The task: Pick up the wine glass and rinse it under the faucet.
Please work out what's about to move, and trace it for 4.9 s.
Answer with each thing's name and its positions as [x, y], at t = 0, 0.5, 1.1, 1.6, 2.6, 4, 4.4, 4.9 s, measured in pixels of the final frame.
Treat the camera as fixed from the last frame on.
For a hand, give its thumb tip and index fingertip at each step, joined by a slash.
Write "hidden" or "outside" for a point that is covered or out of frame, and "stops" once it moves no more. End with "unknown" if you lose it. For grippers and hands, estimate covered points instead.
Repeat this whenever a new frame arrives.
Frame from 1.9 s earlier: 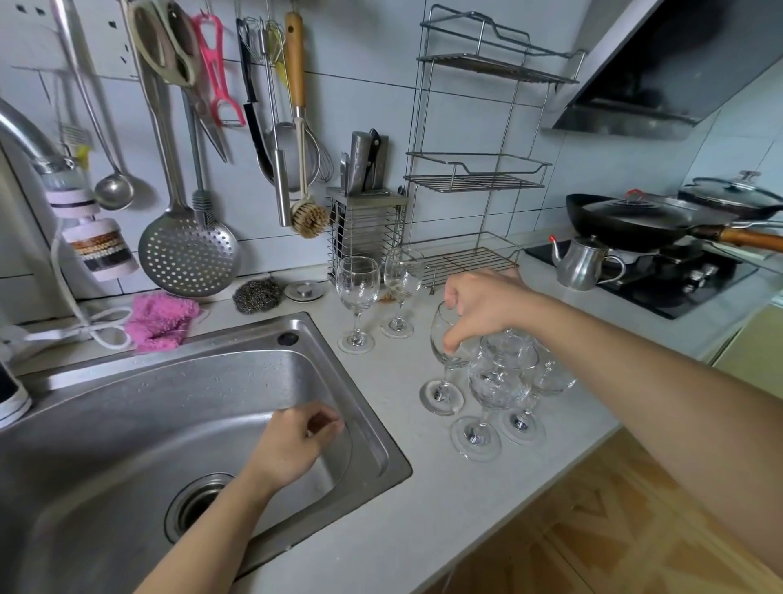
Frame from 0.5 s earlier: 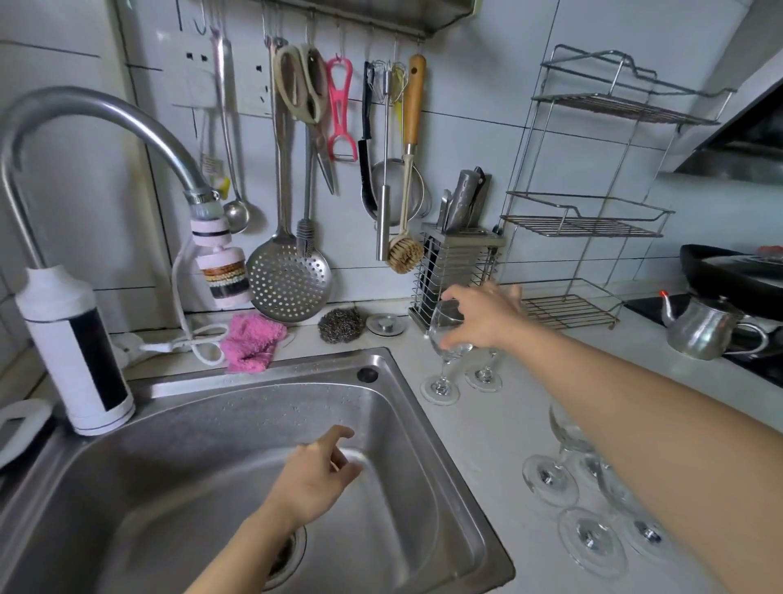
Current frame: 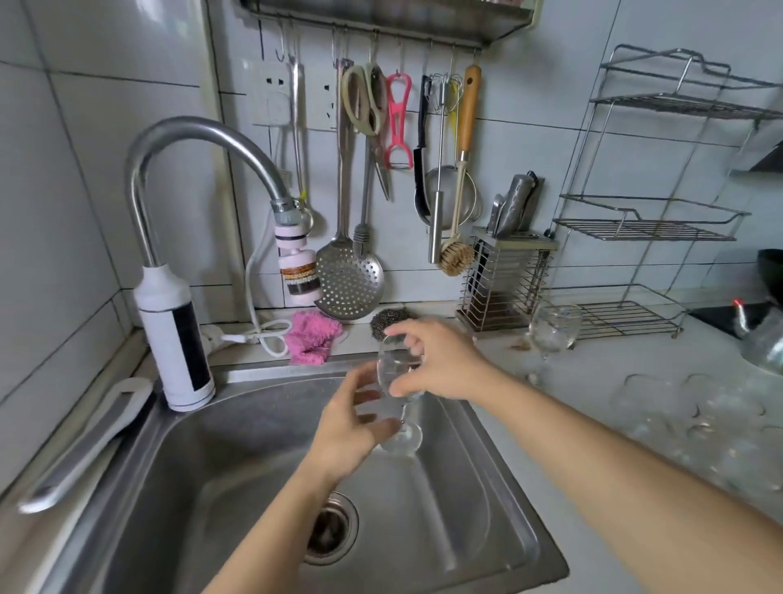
clear wine glass: [399, 389] [316, 415] [327, 427] [327, 428] [326, 430] [340, 387] [340, 399] [328, 400]
left hand: [399, 429]/[384, 373] [299, 447]/[304, 397] [242, 341]/[250, 340] [239, 354]/[247, 354] [236, 357]/[244, 358] [338, 400]/[328, 392] [342, 423]/[334, 418] [324, 425]/[319, 414]
right hand: [387, 397]/[381, 332] [292, 439]/[320, 403] [296, 438]/[332, 398] [294, 440]/[330, 397] [293, 443]/[329, 401] [354, 407]/[358, 404] [357, 411]/[366, 414] [346, 412]/[353, 417]

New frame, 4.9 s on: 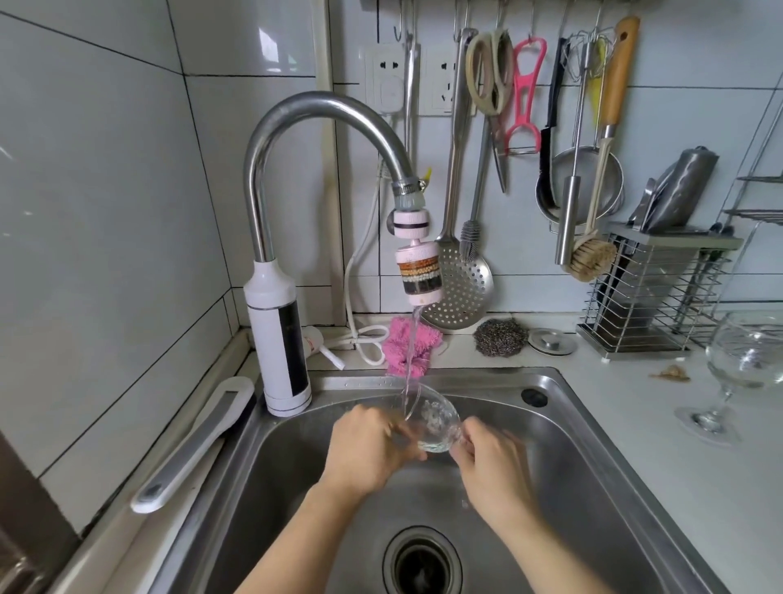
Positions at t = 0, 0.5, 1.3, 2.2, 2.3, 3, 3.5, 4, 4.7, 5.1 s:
clear wine glass: [433, 421] [429, 433] [431, 440] [437, 426] [435, 433] [437, 433] [430, 441] [433, 439] [432, 444] [432, 448]
left hand: [428, 451]/[422, 436] [433, 473]/[446, 455] [431, 480]/[436, 470] [429, 456]/[418, 448] [435, 474]/[438, 457] [430, 468]/[424, 460] [429, 487]/[442, 472] [429, 472]/[423, 461] [427, 484]/[431, 474] [432, 482]/[437, 473]
right hand: [453, 437]/[463, 446] [452, 452]/[460, 456] [453, 456]/[462, 453] [457, 452]/[471, 450] [459, 453]/[470, 450] [455, 449]/[467, 447] [448, 460]/[457, 458] [445, 464]/[456, 459] [442, 468]/[458, 457] [440, 476]/[451, 461]

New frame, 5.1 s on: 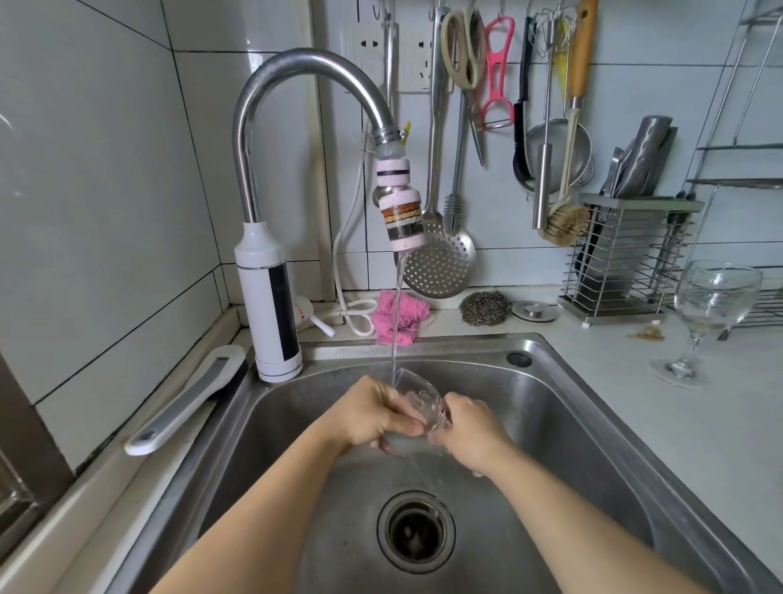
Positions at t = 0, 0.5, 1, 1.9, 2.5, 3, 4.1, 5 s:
left hand: [422, 433]/[427, 423] [412, 424]/[408, 413] [424, 429]/[420, 419] [427, 432]/[427, 427] [414, 421]/[410, 417] [417, 435]/[415, 425] [422, 431]/[417, 426] [433, 435]/[437, 426]

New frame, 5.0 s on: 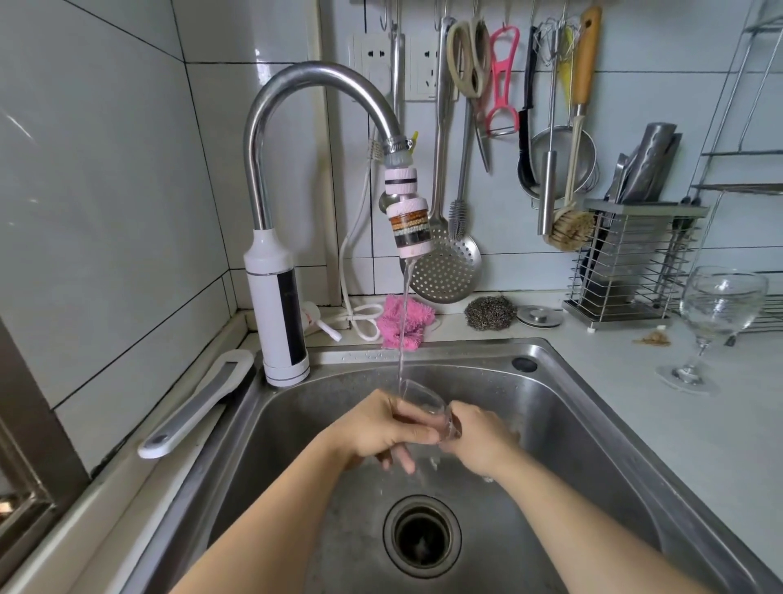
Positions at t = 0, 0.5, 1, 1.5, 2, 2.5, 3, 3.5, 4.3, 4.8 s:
clear wine glass: [428, 412] [426, 419] [426, 410] [424, 420] [424, 413] [408, 401] [410, 393] [413, 399] [413, 399] [406, 409]
left hand: [439, 440]/[443, 431] [424, 432]/[424, 432] [420, 426]/[424, 417] [419, 406]/[425, 399] [413, 379]/[379, 356] [429, 358]/[395, 349] [447, 379]/[399, 340] [419, 349]/[400, 352] [426, 350]/[404, 352] [387, 346]/[392, 365]
right hand: [437, 440]/[448, 430] [438, 445]/[458, 441] [430, 432]/[451, 429] [438, 446]/[459, 447] [424, 437]/[437, 449] [402, 458]/[396, 446] [406, 457]/[397, 441] [416, 455]/[403, 437] [407, 429]/[408, 434] [393, 437]/[390, 441]

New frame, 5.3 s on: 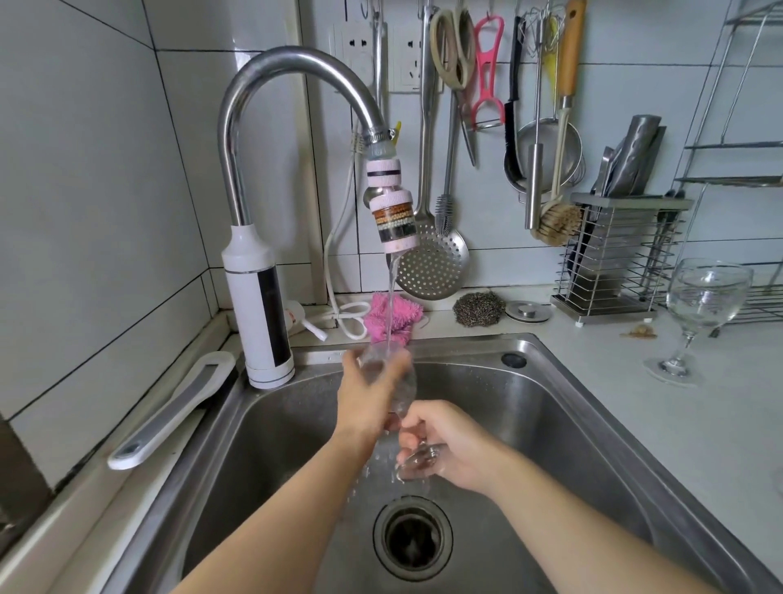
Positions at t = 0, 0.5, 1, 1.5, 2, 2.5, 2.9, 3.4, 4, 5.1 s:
clear wine glass: [398, 399] [400, 395] [403, 398] [397, 407] [405, 410] [400, 402] [403, 397] [403, 393] [403, 397] [419, 384]
left hand: [408, 351]/[380, 347] [425, 364]/[384, 348] [392, 346]/[384, 353] [380, 348]/[379, 374] [413, 361]/[383, 365] [427, 384]/[384, 353] [420, 365]/[388, 351] [432, 373]/[394, 343] [402, 346]/[406, 364] [431, 394]/[410, 352]
right hand: [402, 428]/[395, 434] [405, 423]/[403, 428] [401, 428]/[396, 434] [392, 444]/[394, 448] [402, 445]/[403, 451] [390, 450]/[394, 450] [397, 431]/[401, 435] [394, 427]/[401, 428] [401, 438]/[402, 435] [451, 392]/[438, 401]

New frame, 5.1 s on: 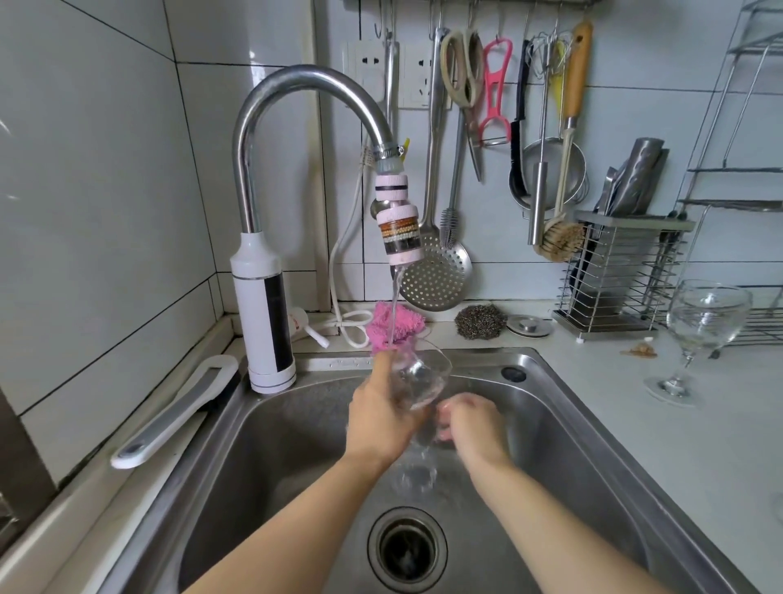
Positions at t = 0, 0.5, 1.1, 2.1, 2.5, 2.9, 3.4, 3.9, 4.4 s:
clear wine glass: [418, 394] [407, 387] [401, 425] [398, 436] [401, 434] [410, 438] [415, 430] [412, 433] [413, 438]
left hand: [430, 405]/[411, 363] [386, 410]/[400, 362] [397, 385]/[405, 392] [393, 380]/[407, 399] [389, 374]/[401, 391] [423, 366]/[422, 385] [413, 374]/[423, 375] [386, 368]/[408, 373] [389, 377]/[396, 378]
right hand: [451, 403]/[437, 412] [425, 374]/[421, 389] [381, 452]/[391, 431] [380, 490]/[391, 437] [381, 481]/[398, 438] [386, 474]/[393, 439] [398, 478]/[413, 430] [398, 478]/[414, 436] [399, 484]/[413, 441]

